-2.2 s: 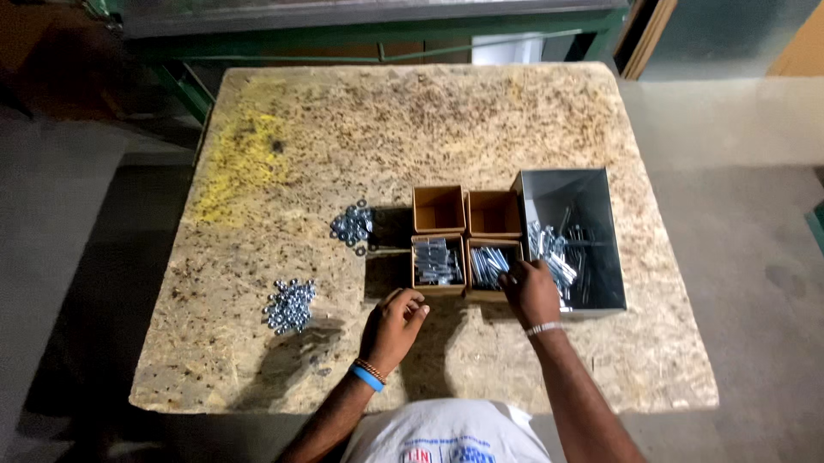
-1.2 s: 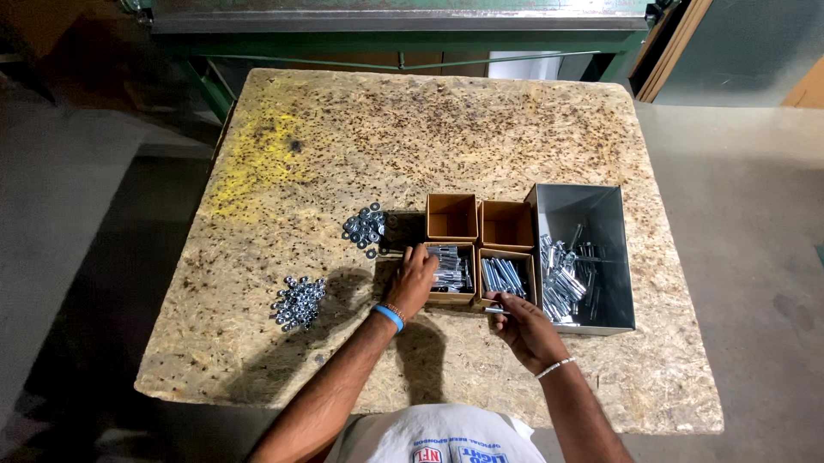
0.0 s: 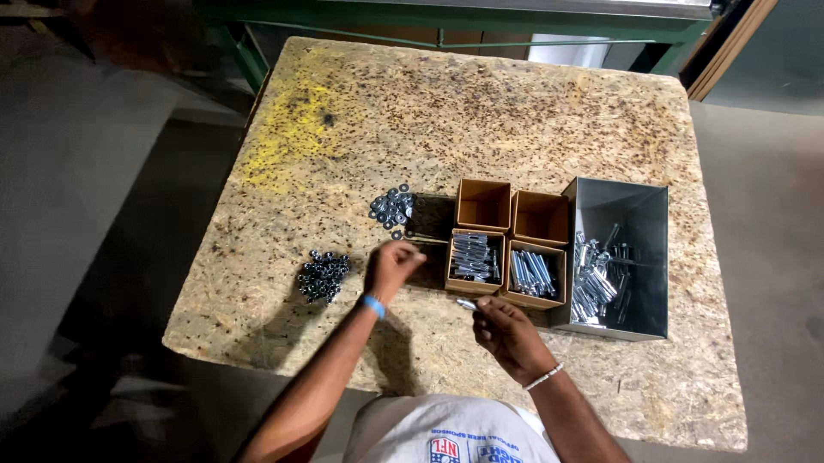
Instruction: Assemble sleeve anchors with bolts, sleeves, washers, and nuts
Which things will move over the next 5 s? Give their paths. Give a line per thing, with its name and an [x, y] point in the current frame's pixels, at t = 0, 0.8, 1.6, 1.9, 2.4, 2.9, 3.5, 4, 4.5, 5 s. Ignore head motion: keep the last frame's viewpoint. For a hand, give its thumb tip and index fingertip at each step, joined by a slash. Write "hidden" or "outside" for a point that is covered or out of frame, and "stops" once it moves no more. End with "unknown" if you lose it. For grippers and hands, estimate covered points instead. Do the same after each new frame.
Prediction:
threaded steel anchor bolt: [470, 305] [484, 304] [459, 306] [456, 307] [455, 304] [455, 311] [461, 319] [472, 325] [472, 321] [475, 317]
steel anchor sleeve: [469, 305] [483, 302] [459, 306] [456, 307] [455, 305] [454, 311] [458, 318] [465, 323] [467, 321] [469, 317]
flat steel washer: [397, 235] [441, 257] [454, 301] [451, 303] [448, 301] [445, 309] [449, 316] [453, 321] [454, 319] [458, 315]
steel hex nut: hidden hidden hidden hidden [317, 297] [437, 309] [446, 315] [449, 322] [452, 318] [455, 315]
left hand: [431, 258]/[424, 249] [442, 254]/[442, 256] [335, 297]/[331, 287] [317, 301]/[312, 296] [328, 304]/[315, 299] [437, 313]/[443, 301] [445, 319]/[450, 307] [452, 322]/[453, 313] [428, 328]/[464, 315] [440, 322]/[463, 310]
right hand: [481, 305]/[477, 307] [492, 309]/[497, 316] [464, 310]/[465, 312] [464, 312]/[460, 312] [466, 309]/[466, 315] [464, 316]/[460, 318] [468, 320]/[464, 323] [476, 326]/[468, 323] [476, 323]/[470, 322] [479, 316]/[467, 315]

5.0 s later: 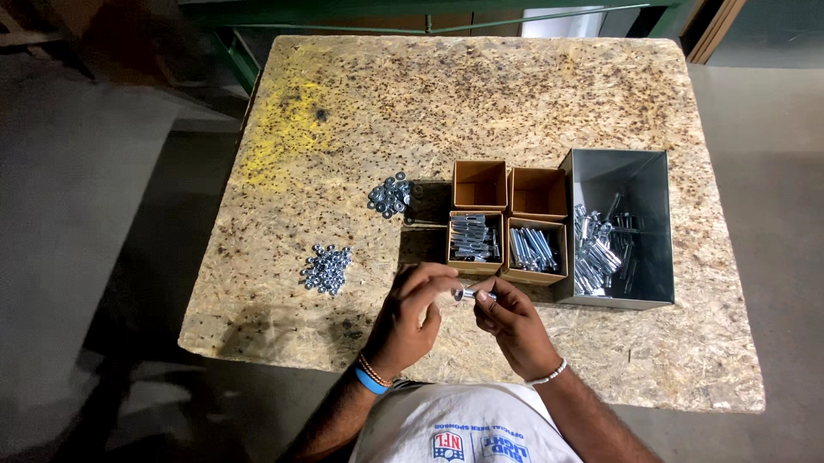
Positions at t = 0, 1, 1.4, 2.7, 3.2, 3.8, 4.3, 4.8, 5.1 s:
threaded steel anchor bolt: [476, 295] [607, 251] hidden hidden hidden hidden hidden hidden hidden
steel anchor sleeve: [470, 295] [607, 251] hidden hidden hidden hidden hidden hidden hidden
threaded steel anchor bolt: hidden hidden hidden [548, 269] [537, 261] [485, 279] [468, 288] [486, 285] [492, 282]
steel anchor sleeve: hidden hidden hidden hidden hidden [460, 276] [465, 288] [483, 284] [490, 280]
left hand: [439, 300]/[461, 286] [451, 289]/[448, 292] [444, 289]/[442, 292] [469, 247]/[463, 232] [471, 250]/[470, 241] [462, 276]/[471, 264] [439, 244]/[437, 236] [416, 225]/[405, 222] [436, 229]/[434, 220]
right hand: [479, 293]/[468, 293] [596, 253]/[606, 247] [592, 242]/[597, 233] [552, 279]/[551, 272] [543, 266]/[544, 266] [496, 280]/[491, 271] [479, 289]/[479, 291] [496, 288]/[500, 294] [498, 283]/[504, 291]

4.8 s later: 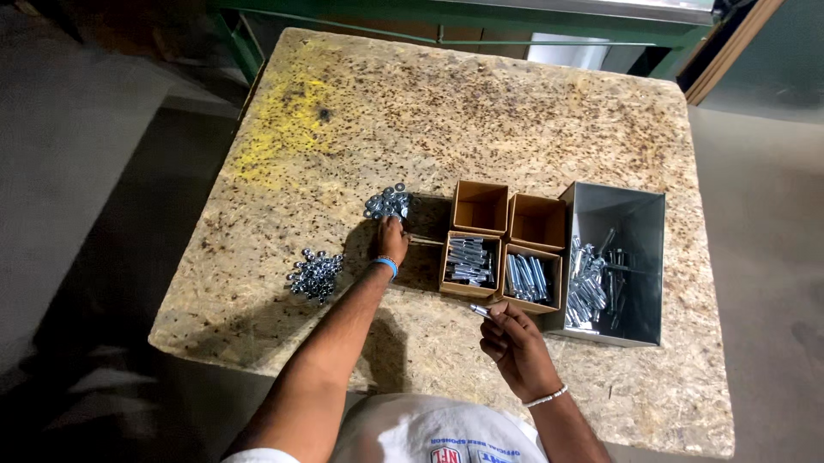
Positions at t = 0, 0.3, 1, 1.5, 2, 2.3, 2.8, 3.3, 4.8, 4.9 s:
threaded steel anchor bolt: [483, 311] [490, 309] [466, 316] [469, 314] [464, 315] [468, 321] [472, 323] [468, 327] [477, 322] [478, 322]
steel anchor sleeve: [480, 310] [487, 306] [466, 316] [469, 314] [463, 315] [459, 319] [459, 320] [458, 325] [468, 321] [469, 320]
flat steel washer: hidden [438, 243] [458, 309] [463, 307] [453, 312] [448, 316] [448, 319] [450, 324] [456, 319] [459, 318]
steel hex nut: hidden hidden hidden hidden [401, 300] [439, 317] [445, 319] [446, 326] [453, 319] [455, 319]
left hand: [411, 236]/[401, 233] [433, 244]/[433, 235] [446, 317]/[455, 297] [330, 298]/[318, 303] [394, 303]/[392, 293] [441, 324]/[440, 310] [453, 329]/[447, 315] [449, 328]/[451, 320] [443, 323]/[449, 307] [452, 327]/[458, 313]
right hand: [493, 315]/[496, 322] [496, 310]/[501, 319] [469, 310]/[466, 313] [475, 314]/[481, 325] [471, 319]/[474, 323] [468, 324]/[471, 325] [468, 326]/[471, 328] [469, 328]/[471, 332] [478, 326]/[480, 327] [477, 327]/[478, 327]

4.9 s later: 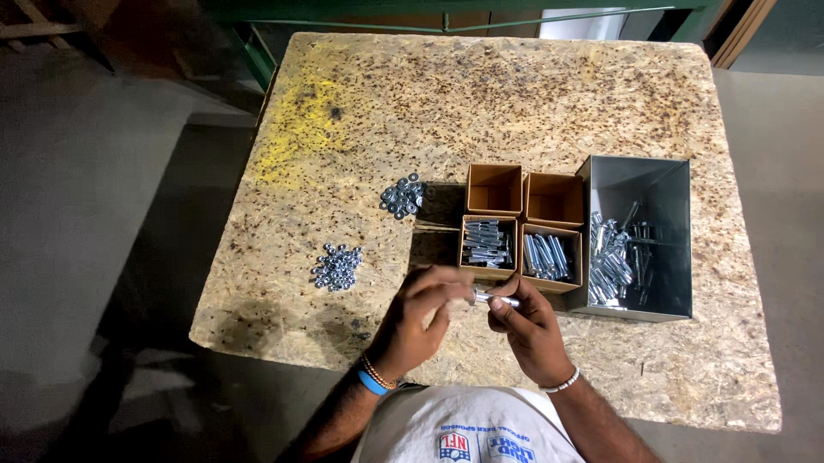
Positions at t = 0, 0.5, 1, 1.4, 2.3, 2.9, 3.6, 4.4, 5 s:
threaded steel anchor bolt: [493, 298] [491, 309] [593, 274] hidden hidden hidden hidden hidden hidden
steel anchor sleeve: [484, 297] [490, 309] [593, 274] hidden hidden hidden hidden hidden hidden
threaded steel anchor bolt: hidden hidden hidden hidden [569, 240] [536, 276] [468, 294] [488, 287] [472, 289]
steel anchor sleeve: hidden hidden hidden hidden hidden [475, 255] [462, 293] [487, 286] [472, 289]
left hand: [465, 302]/[471, 289] [479, 307]/[472, 308] [480, 288]/[480, 294] [463, 278]/[461, 291] [484, 247]/[494, 240] [493, 255]/[494, 244] [466, 296]/[478, 277] [404, 219]/[394, 213] [454, 286]/[458, 274]
right hand: [493, 304]/[494, 303] [503, 301]/[510, 315] [583, 289]/[580, 263] [613, 259]/[628, 245] [582, 259]/[576, 262] [557, 278]/[542, 275] [473, 286]/[461, 287] [495, 292]/[495, 297] [476, 289]/[487, 307]

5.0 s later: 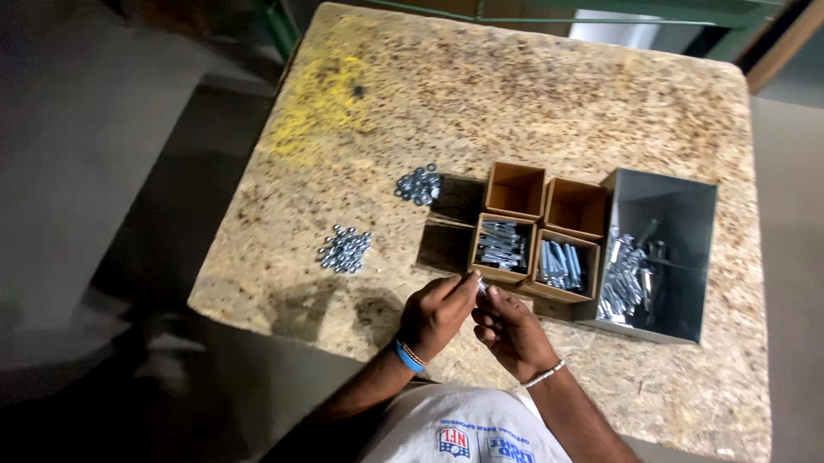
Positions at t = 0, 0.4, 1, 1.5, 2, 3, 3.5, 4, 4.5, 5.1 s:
threaded steel anchor bolt: [485, 291] [485, 294] [494, 298] [501, 309] [506, 315] [505, 307] [487, 319] [555, 288] hidden hidden
steel anchor sleeve: [485, 291] [485, 294] [494, 298] [492, 307] [497, 312] [496, 304] [484, 318] [554, 287] hidden hidden
flat steel washer: [480, 283] [479, 287] [488, 292] [481, 304] [488, 309] [484, 301] [475, 315] hidden hidden hidden
steel hex nut: hidden hidden [360, 264] [476, 305] [486, 310] [482, 301] hidden hidden hidden hidden
left hand: [470, 286]/[476, 275] [363, 262]/[361, 255] [357, 265]/[359, 256] [479, 308]/[485, 296] [489, 315]/[492, 302] [454, 308]/[490, 305] [473, 308]/[464, 314] [484, 302]/[476, 307] [471, 304]/[469, 305] [472, 309]/[465, 315]
right hand: [490, 291]/[498, 310] [491, 295]/[489, 304] [501, 302]/[507, 310] [503, 313]/[501, 313] [508, 318]/[508, 321] [504, 310]/[504, 313] [498, 313]/[488, 331] [563, 308]/[550, 291] [626, 287]/[636, 272] [550, 277]/[563, 275]

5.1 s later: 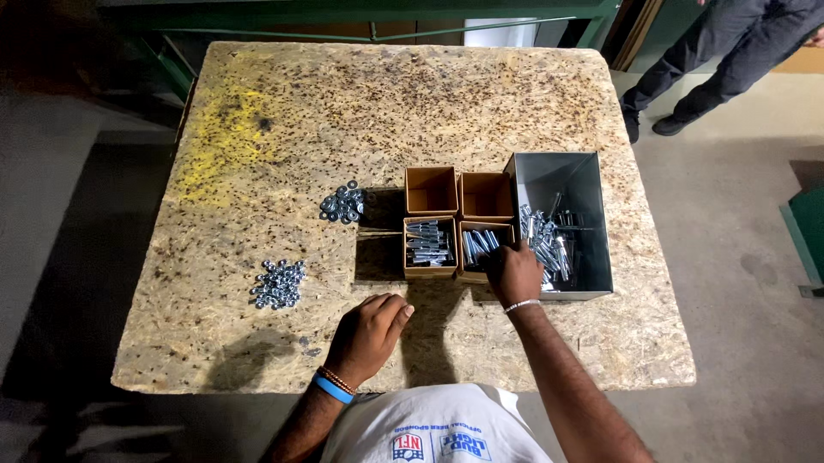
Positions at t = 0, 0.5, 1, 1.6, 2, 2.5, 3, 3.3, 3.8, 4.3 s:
left hand: [408, 309]/[405, 316] [408, 312]/[404, 313] [407, 312]/[397, 322] [411, 316]/[401, 325] [386, 311]/[388, 308] unknown
right hand: [484, 263]/[495, 258] [492, 256]/[503, 248] [484, 258]/[490, 252] [479, 254]/[486, 253] [488, 251]/[494, 239] unknown

